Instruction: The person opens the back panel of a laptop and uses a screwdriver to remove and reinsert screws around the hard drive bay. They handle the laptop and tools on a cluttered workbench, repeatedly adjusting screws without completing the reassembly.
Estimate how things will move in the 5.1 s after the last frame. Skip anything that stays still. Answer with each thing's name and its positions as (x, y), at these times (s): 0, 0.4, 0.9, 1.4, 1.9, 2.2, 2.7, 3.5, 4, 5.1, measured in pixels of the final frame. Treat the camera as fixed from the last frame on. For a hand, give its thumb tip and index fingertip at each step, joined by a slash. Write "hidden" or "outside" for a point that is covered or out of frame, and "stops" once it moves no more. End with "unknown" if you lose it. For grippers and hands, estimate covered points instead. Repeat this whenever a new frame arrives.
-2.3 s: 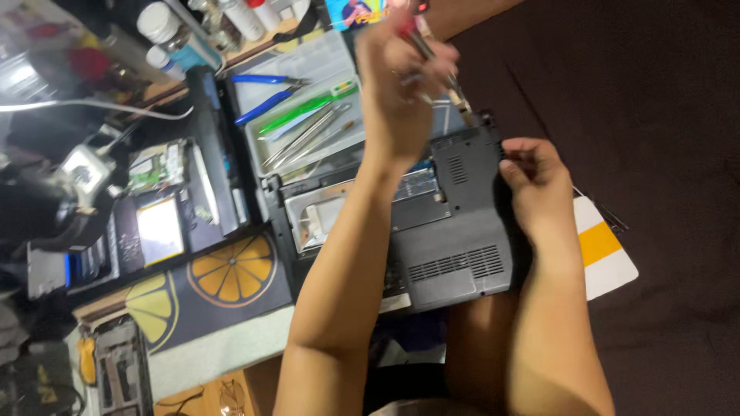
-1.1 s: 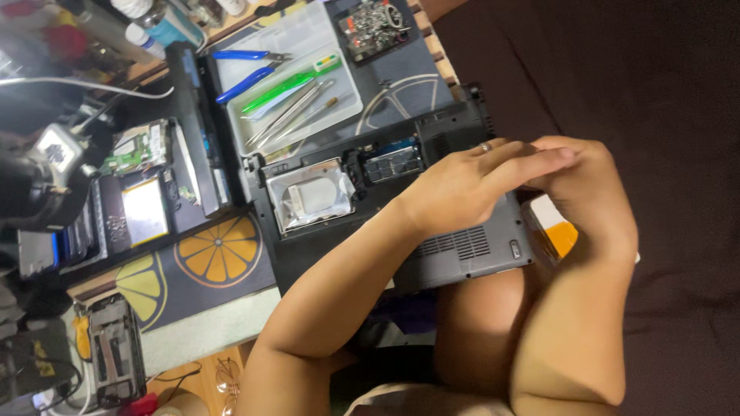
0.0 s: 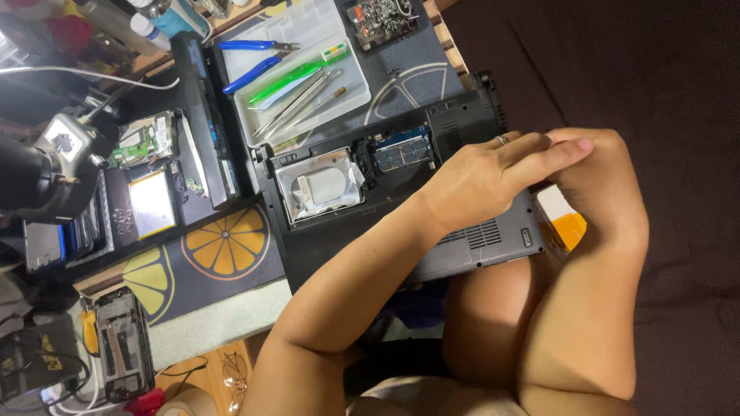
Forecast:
red-capped precision screwdriver: hidden (552, 149) hidden hidden hidden hidden (567, 145) (552, 137) (545, 135) (534, 133)
left hand: (531, 172)/(575, 146) (540, 164)/(594, 138) (540, 161)/(600, 133) (555, 148)/(610, 116) (551, 147)/(584, 112) (552, 146)/(579, 119) (562, 150)/(583, 116) (553, 140)/(558, 94) (560, 141)/(570, 101) (548, 140)/(560, 89)
right hand: (542, 161)/(537, 165) (537, 157)/(536, 161) (540, 150)/(536, 149) (546, 144)/(540, 146) (547, 145)/(542, 140) (539, 147)/(536, 141) (537, 146)/(528, 129) (532, 150)/(533, 133) (529, 148)/(531, 130) (538, 147)/(537, 121)

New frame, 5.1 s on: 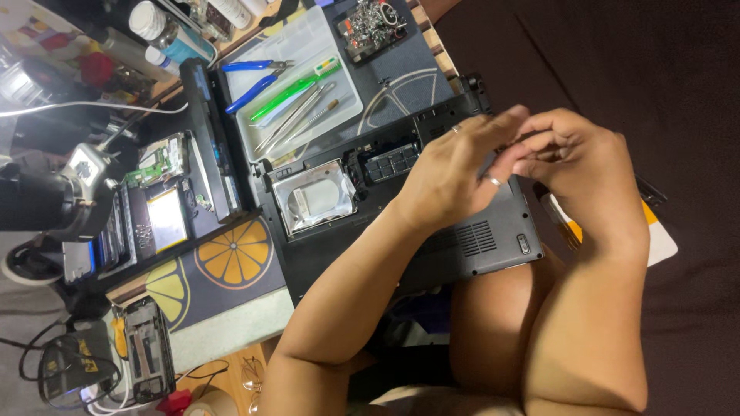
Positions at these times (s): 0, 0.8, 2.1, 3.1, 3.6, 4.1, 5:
red-capped precision screwdriver: (506, 146) (286, 100) (289, 91) stops
left hand: (518, 152)/(518, 106) (279, 102)/(240, 105) (273, 88)/(248, 96) (278, 88)/(254, 95) (282, 87)/(256, 93) (278, 92)/(239, 90) (285, 83)/(240, 72)
right hand: (516, 157)/(514, 132) (434, 104)/(434, 89) (347, 11)/(350, 8) unknown

